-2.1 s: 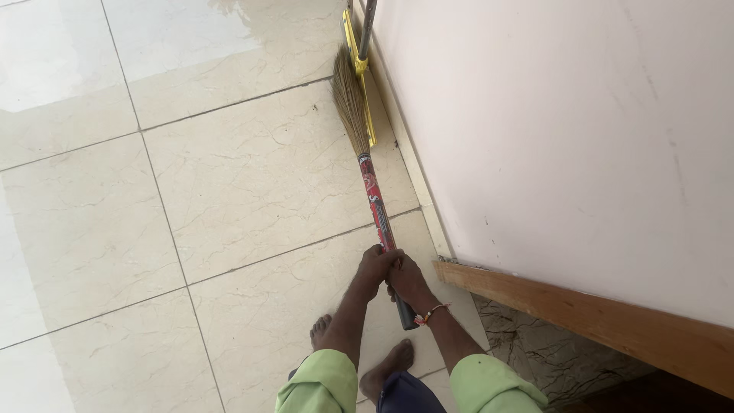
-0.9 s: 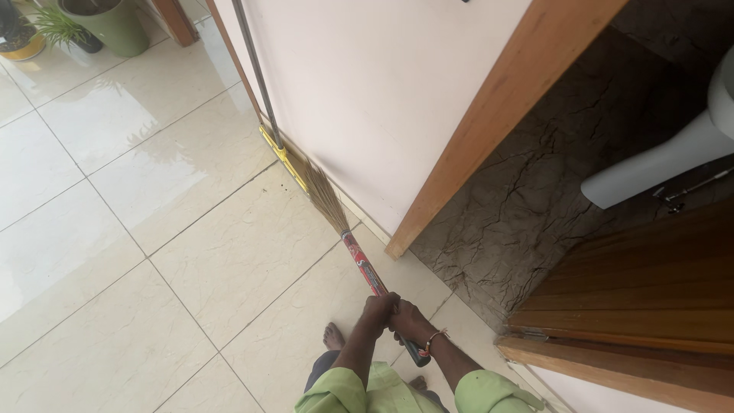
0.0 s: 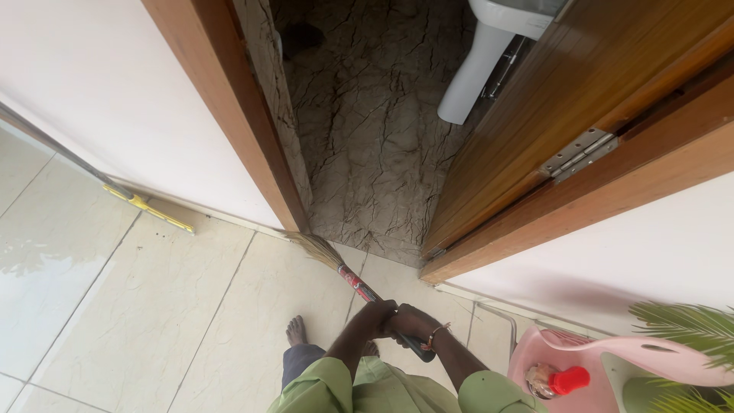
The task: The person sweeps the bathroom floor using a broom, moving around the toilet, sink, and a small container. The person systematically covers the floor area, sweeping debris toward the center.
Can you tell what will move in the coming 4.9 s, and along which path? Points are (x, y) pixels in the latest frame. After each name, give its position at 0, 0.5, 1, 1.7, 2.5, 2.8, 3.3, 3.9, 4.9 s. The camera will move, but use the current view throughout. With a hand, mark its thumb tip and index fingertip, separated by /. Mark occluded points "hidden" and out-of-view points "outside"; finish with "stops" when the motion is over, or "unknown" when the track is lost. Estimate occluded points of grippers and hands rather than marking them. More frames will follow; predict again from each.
grass broom with red and black handle: (353, 280) (393, 221) (380, 124) (411, 42) (412, 6) outside outside outside outside
left hand: (399, 332)/(395, 314) (416, 270)/(414, 277) (397, 162)/(392, 167) (421, 79)/(413, 89) (420, 42)/(416, 48) (418, 23)/(416, 28) outside outside outside
right hand: (387, 328)/(393, 334) (399, 282)/(400, 286) (371, 198)/(378, 201) (393, 96)/(396, 97) (399, 32)/(400, 38) (397, 11)/(399, 16) outside outside outside

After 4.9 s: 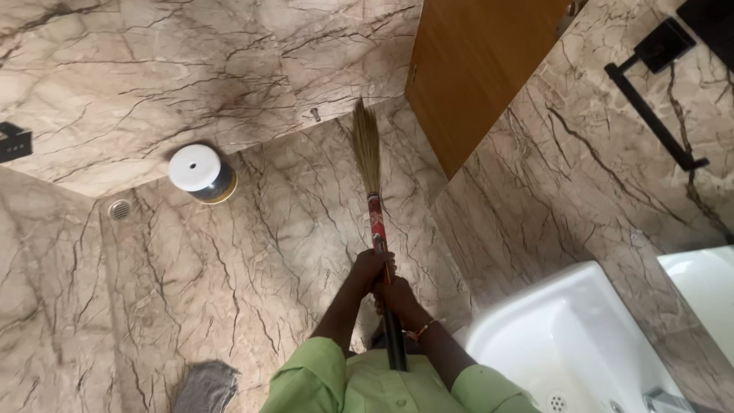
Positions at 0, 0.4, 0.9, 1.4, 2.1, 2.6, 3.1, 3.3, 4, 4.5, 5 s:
grass broom with red and black handle: (376, 216) (391, 205) (396, 185) (403, 183) (412, 198) (395, 204) (400, 200) (391, 200) (378, 196) (400, 184) (372, 191)
left hand: (391, 253)/(390, 257) (402, 241)/(400, 245) (398, 222)/(397, 227) (406, 218)/(403, 224) (405, 229)/(399, 233) (389, 229)/(386, 229) (393, 230)/(392, 231) (388, 232)/(384, 236) (385, 225)/(380, 232) (399, 216)/(392, 219) (383, 224)/(381, 232)
right hand: (373, 287)/(375, 290) (380, 261)/(380, 266) (370, 229)/(369, 232) (380, 217)/(379, 220) (386, 218)/(383, 221) (368, 239)/(365, 246) (375, 225)/(373, 229) (371, 226)/(371, 232) (367, 233)/(369, 236) (383, 216)/(381, 217) (368, 230)/(372, 230)

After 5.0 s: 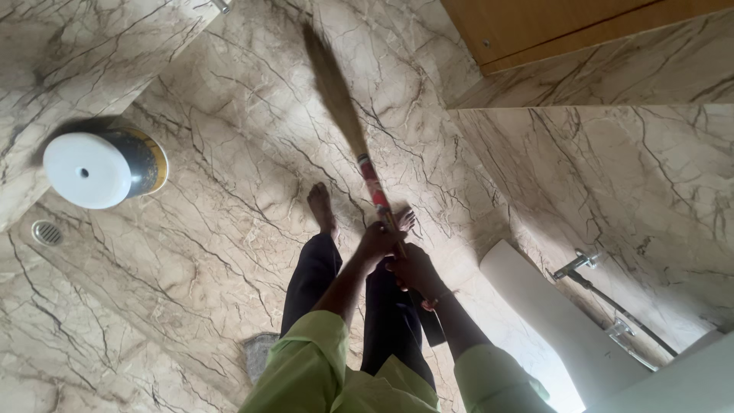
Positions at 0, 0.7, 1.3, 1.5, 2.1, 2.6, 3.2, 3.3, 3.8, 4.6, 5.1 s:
grass broom with red and black handle: (372, 179) (363, 159) (390, 107) (396, 63) (402, 42) (388, 34) (382, 22) (379, 37) (387, 34) (353, 62) (340, 99)
left hand: (404, 234)/(401, 234) (391, 208)/(386, 210) (408, 179)/(404, 177) (411, 133)/(404, 126) (434, 101)/(424, 109) (423, 93)/(416, 107) (416, 91)/(409, 98) (413, 103)/(410, 114) (422, 95)/(415, 103) (403, 105)/(400, 121) (403, 136)/(389, 150)
right hand: (388, 265)/(394, 260) (369, 244)/(374, 239) (391, 198)/(387, 202) (401, 150)/(396, 150) (423, 125)/(421, 127) (409, 113)/(411, 116) (403, 114)/(402, 117) (398, 125)/(397, 125) (407, 117)/(406, 118) (392, 135)/(390, 136) (386, 165)/(390, 167)

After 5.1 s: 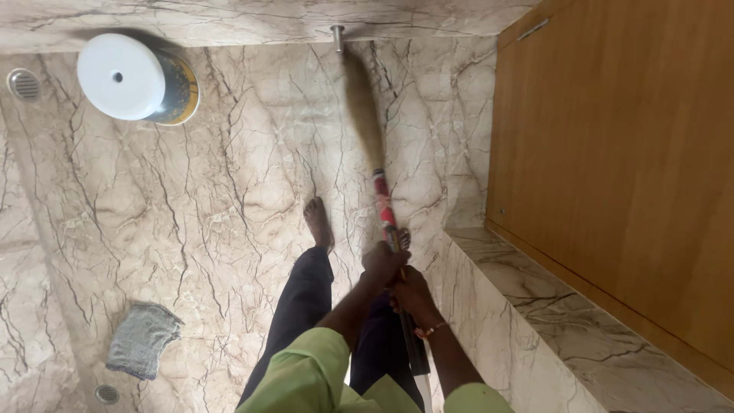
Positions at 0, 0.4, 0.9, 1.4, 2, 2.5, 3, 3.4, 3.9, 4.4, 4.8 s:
grass broom with red and black handle: (383, 196) (360, 189) (372, 184) (327, 195) (360, 232) (412, 218) (367, 261) (381, 270) (374, 294) (363, 314) (402, 307)
left hand: (409, 253)/(390, 252) (383, 236)/(374, 240) (395, 238)/(380, 236) (362, 239)/(361, 250) (387, 280)/(375, 277) (430, 276)/(411, 269) (388, 316)/(379, 298) (384, 322)/(376, 304) (381, 358)/(374, 321) (377, 364)/(364, 369) (401, 365)/(388, 355)
right hand: (387, 278)/(388, 279) (362, 261)/(362, 265) (370, 263)/(368, 265) (345, 268)/(344, 266) (366, 310)/(367, 300) (407, 305)/(405, 304) (369, 347)/(372, 330) (363, 337)/(359, 339) (354, 380)/(355, 379) (354, 394)/(354, 397) (376, 396)/(378, 392)

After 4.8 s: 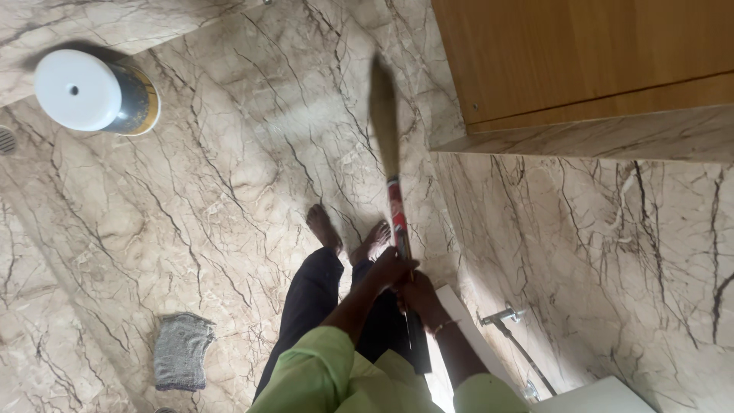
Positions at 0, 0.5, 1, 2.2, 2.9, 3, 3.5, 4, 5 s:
grass broom with red and black handle: (397, 203) (367, 237) (405, 191) (331, 193) (344, 136) (336, 135) (346, 82) (322, 75) (317, 61)
left hand: (416, 262)/(402, 261) (391, 291)/(389, 295) (415, 245)/(405, 243) (361, 243)/(367, 226) (365, 191)/(355, 185) (358, 184)/(354, 179) (369, 136)/(363, 132) (336, 130)/(331, 143) (288, 115)/(283, 116)
right hand: (396, 287)/(397, 285) (377, 310)/(378, 303) (395, 262)/(395, 265) (348, 251)/(353, 258) (342, 203)/(341, 208) (337, 198)/(338, 203) (349, 165)/(350, 168) (311, 144)/(319, 147) (261, 88)/(248, 95)

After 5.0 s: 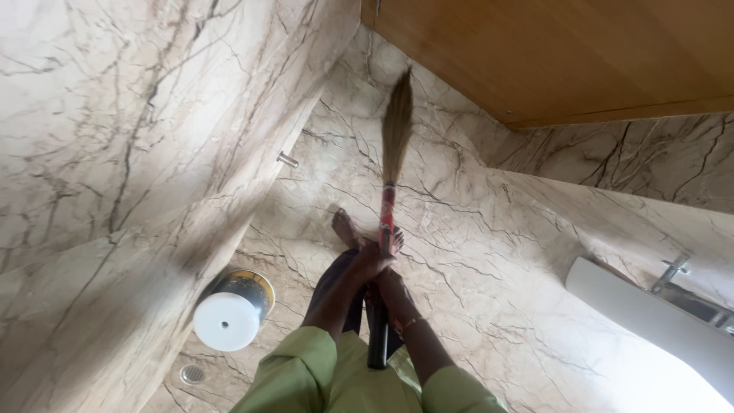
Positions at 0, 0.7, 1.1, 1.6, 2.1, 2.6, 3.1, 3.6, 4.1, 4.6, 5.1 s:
grass broom with red and black handle: (388, 208) (393, 190) (370, 175) (389, 203) (406, 203) (426, 223) (427, 218) (430, 212) (423, 203) (420, 254) (418, 277)
left hand: (394, 260)/(387, 258) (398, 240)/(392, 244) (365, 230)/(355, 225) (370, 252)/(356, 239) (398, 251)/(387, 252) (403, 271)/(400, 260) (390, 258)/(378, 248) (391, 244)/(384, 225) (393, 238)/(382, 227) (379, 281)/(372, 273) (374, 301)/(369, 290)
right hand: (377, 270)/(371, 280) (380, 251)/(374, 260) (348, 235)/(339, 242) (347, 255)/(341, 257) (370, 252)/(364, 255) (371, 265)/(364, 266) (369, 252)/(365, 254) (374, 234)/(372, 237) (367, 233)/(361, 239) (359, 272)/(358, 273) (362, 299)/(363, 298)

